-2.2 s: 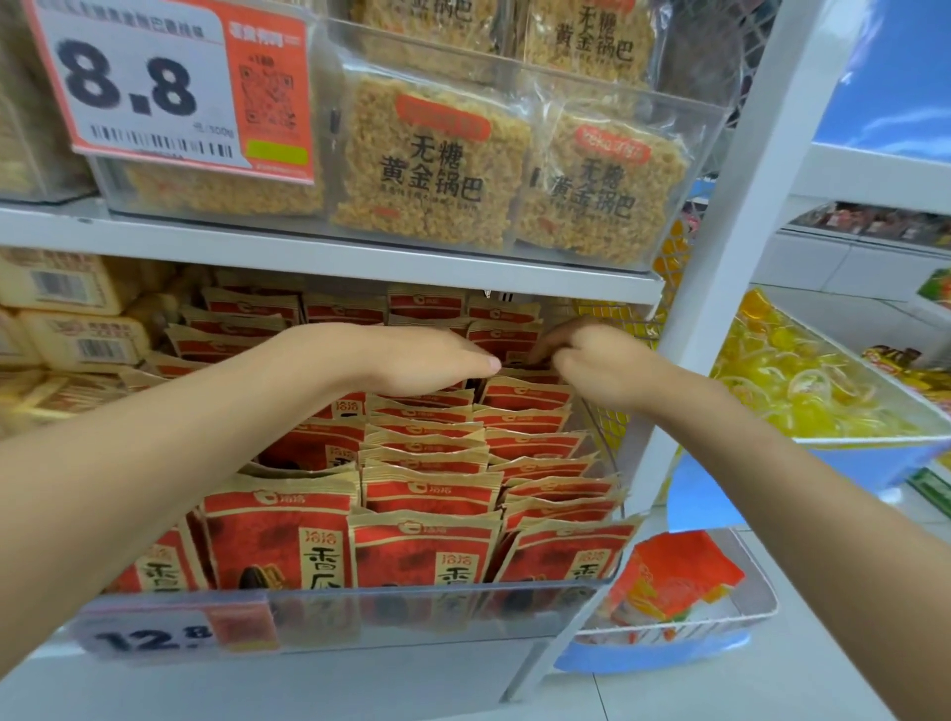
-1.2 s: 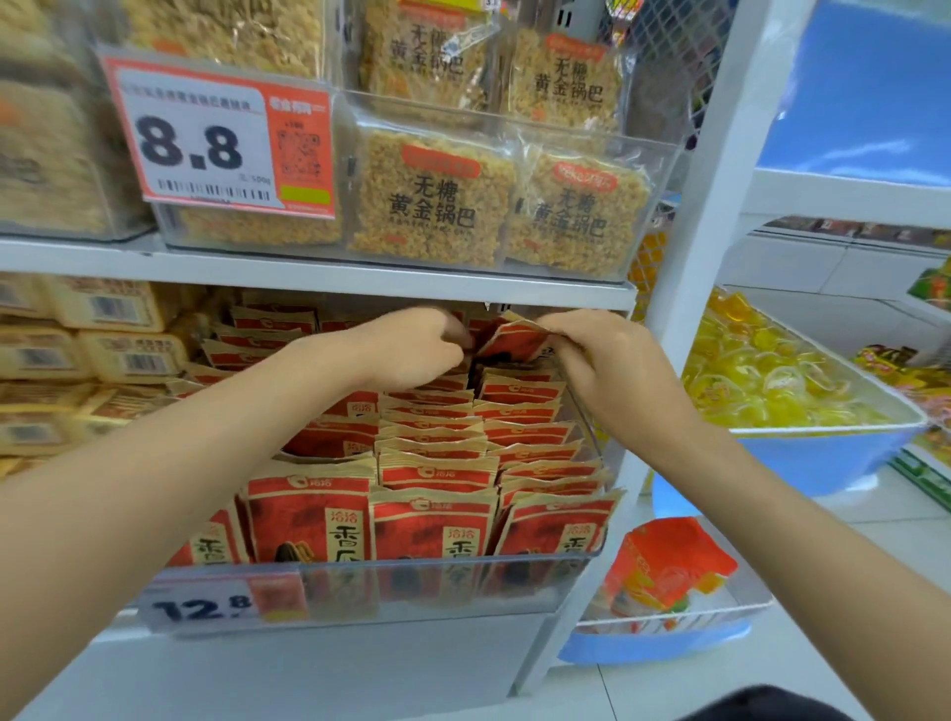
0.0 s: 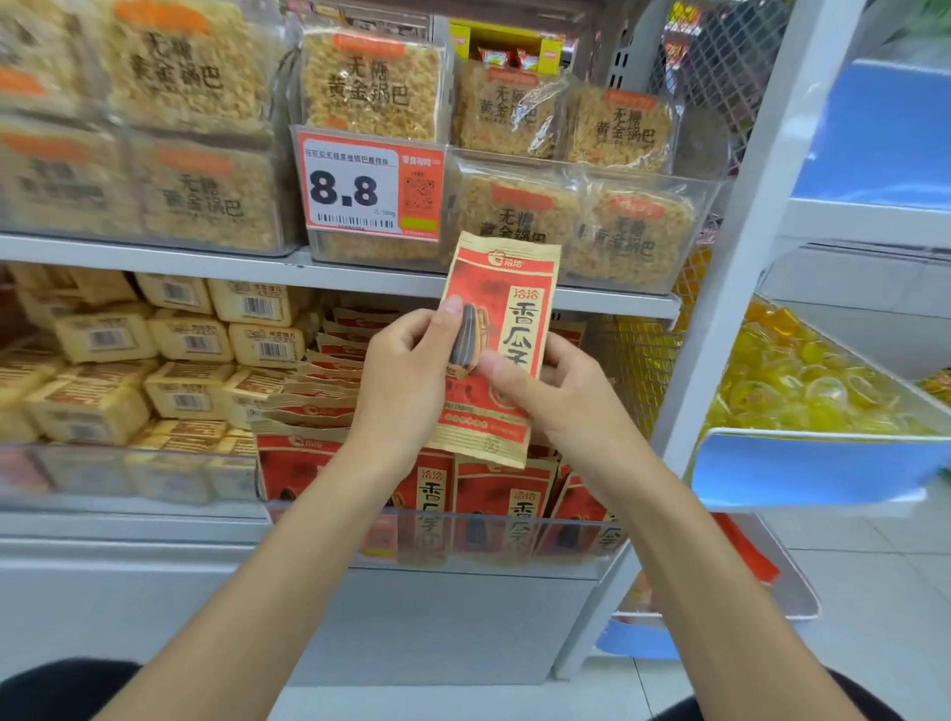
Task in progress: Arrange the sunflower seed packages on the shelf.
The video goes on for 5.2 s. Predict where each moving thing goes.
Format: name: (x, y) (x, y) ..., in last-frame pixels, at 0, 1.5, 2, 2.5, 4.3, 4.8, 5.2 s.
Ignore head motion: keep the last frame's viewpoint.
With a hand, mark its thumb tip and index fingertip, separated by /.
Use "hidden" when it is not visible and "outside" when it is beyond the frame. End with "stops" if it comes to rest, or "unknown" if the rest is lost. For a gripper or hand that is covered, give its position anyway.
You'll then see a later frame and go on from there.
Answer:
red and tan sunflower seed packet: (492, 348) (503, 316) (507, 375) (517, 388) hidden (548, 352) (555, 353)
left hand: (455, 297)/(481, 334) (489, 310)/(515, 303) (487, 318)/(542, 324) (471, 317)/(552, 375) unknown
right hand: (478, 365)/(481, 342) (480, 389)/(552, 283) (536, 346)/(553, 268) (555, 322)/(599, 321) unknown

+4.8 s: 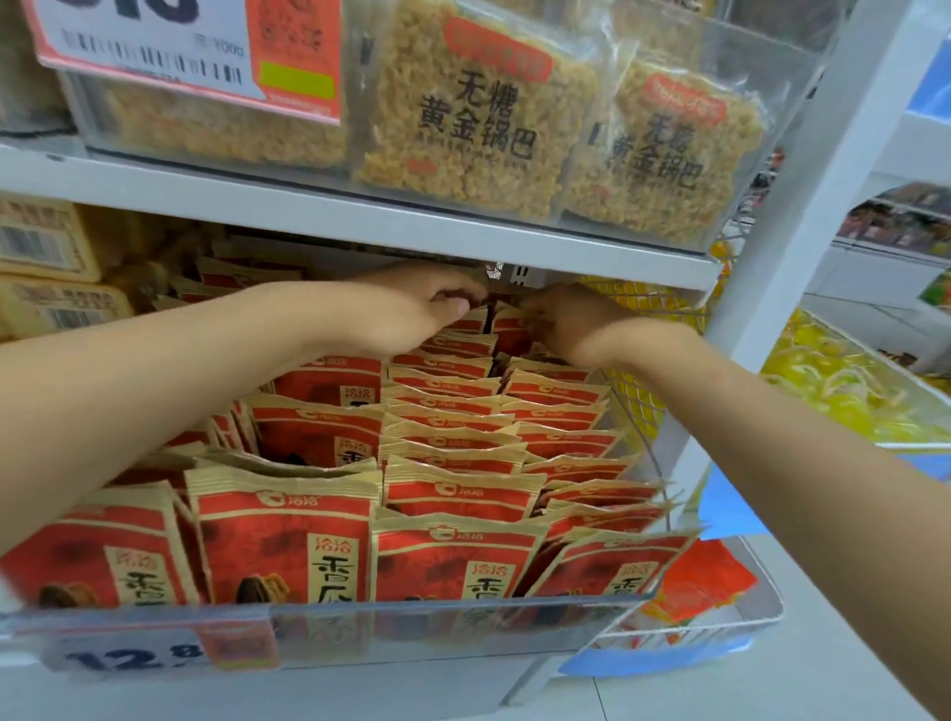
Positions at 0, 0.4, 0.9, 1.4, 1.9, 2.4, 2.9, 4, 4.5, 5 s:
red and tan sunflower seed packet: hidden (524, 301) (510, 298) (532, 319) (616, 261) (440, 379) (454, 344) (538, 385) (541, 429) hidden
right hand: (529, 323)/(507, 318) (549, 293)/(543, 285) (512, 295)/(514, 291) (559, 318)/(540, 306) (652, 106)/(645, 50) (509, 273)/(494, 290) (441, 462)/(462, 350) (551, 359)/(610, 210) (613, 302)/(556, 219) (663, 315)/(587, 229)

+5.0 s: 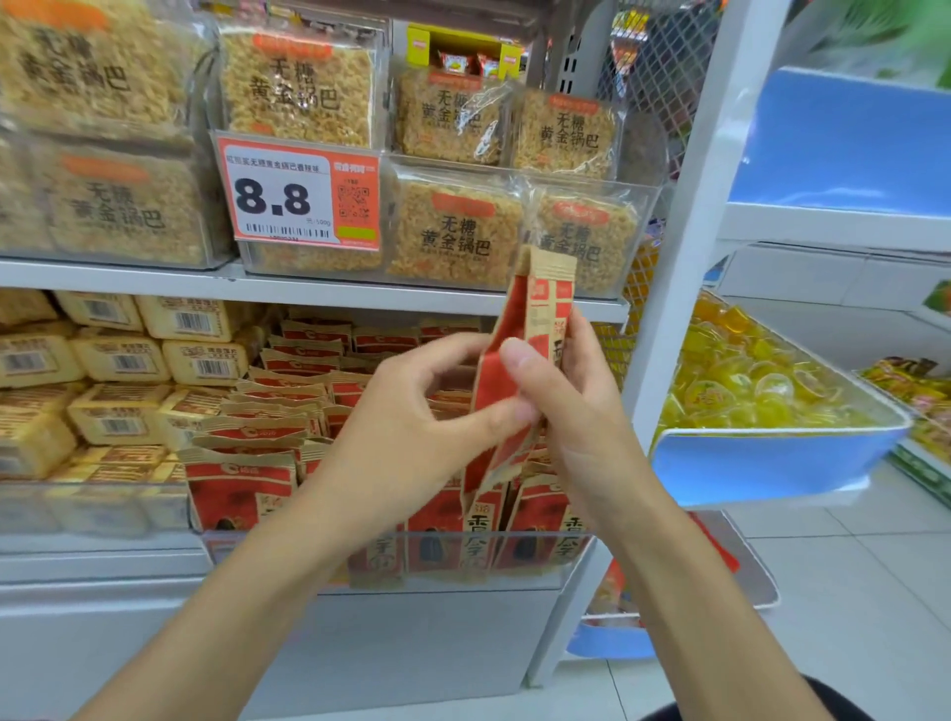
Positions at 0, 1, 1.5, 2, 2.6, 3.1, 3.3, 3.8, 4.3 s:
red and tan sunflower seed packet: (520, 372) (548, 339) (541, 349) (503, 350) (506, 338) (503, 351) (500, 334) stops
left hand: (541, 396)/(546, 344) (465, 337)/(478, 332) (491, 344)/(488, 326) (487, 372)/(485, 352) (486, 364)/(485, 341) (485, 364)/(480, 331) (471, 360)/(466, 328) (437, 389)/(439, 369) (367, 400)/(379, 387)
right hand: (513, 349)/(505, 305) (601, 359)/(580, 323) (606, 377)/(584, 346) (572, 365)/(546, 341) (543, 329)/(540, 319) (519, 343)/(513, 343) (508, 335)/(505, 326) (498, 429)/(516, 405) (454, 455)/(449, 392)

